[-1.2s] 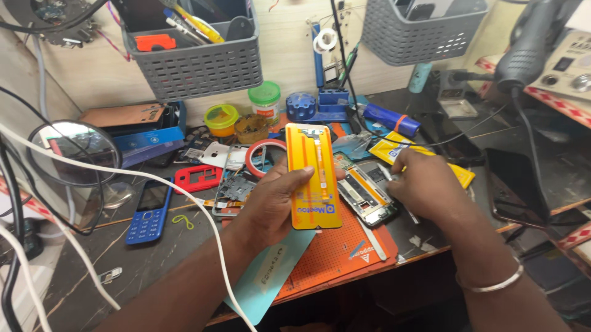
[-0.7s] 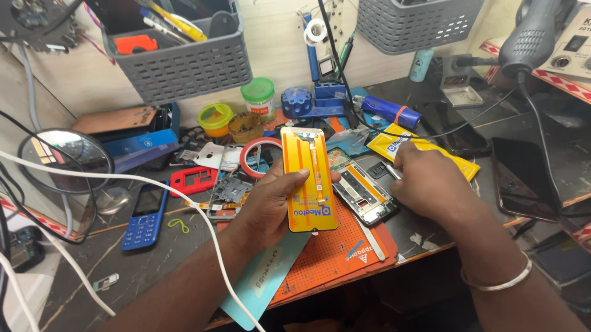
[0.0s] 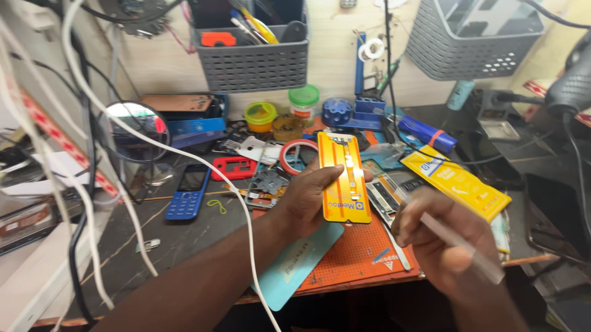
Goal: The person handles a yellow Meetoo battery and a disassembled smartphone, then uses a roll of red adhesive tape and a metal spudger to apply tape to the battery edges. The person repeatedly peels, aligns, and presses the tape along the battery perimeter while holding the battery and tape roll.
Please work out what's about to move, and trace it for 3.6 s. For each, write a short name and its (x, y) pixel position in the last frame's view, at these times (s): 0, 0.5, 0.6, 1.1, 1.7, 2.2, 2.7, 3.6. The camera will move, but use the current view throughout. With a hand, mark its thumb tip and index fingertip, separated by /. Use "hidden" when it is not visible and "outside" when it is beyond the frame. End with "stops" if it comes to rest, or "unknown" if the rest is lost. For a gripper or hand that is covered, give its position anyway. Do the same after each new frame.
silver metal spudger: (445, 232) (392, 248) (392, 248) (391, 247) (381, 256) (386, 256) (386, 257) (380, 279)
left hand: (340, 165)/(355, 157) (325, 157)/(341, 155) (325, 158)/(341, 155) (324, 160)/(341, 158) (325, 164)/(343, 157) (322, 161)/(340, 153) (322, 161)/(339, 154) (332, 169)/(344, 156)
right hand: (460, 255)/(410, 217) (371, 244)/(377, 229) (372, 244)/(377, 231) (370, 240)/(377, 229) (360, 243)/(365, 228) (363, 244)/(369, 232) (362, 245)/(369, 232) (344, 248)/(348, 232)

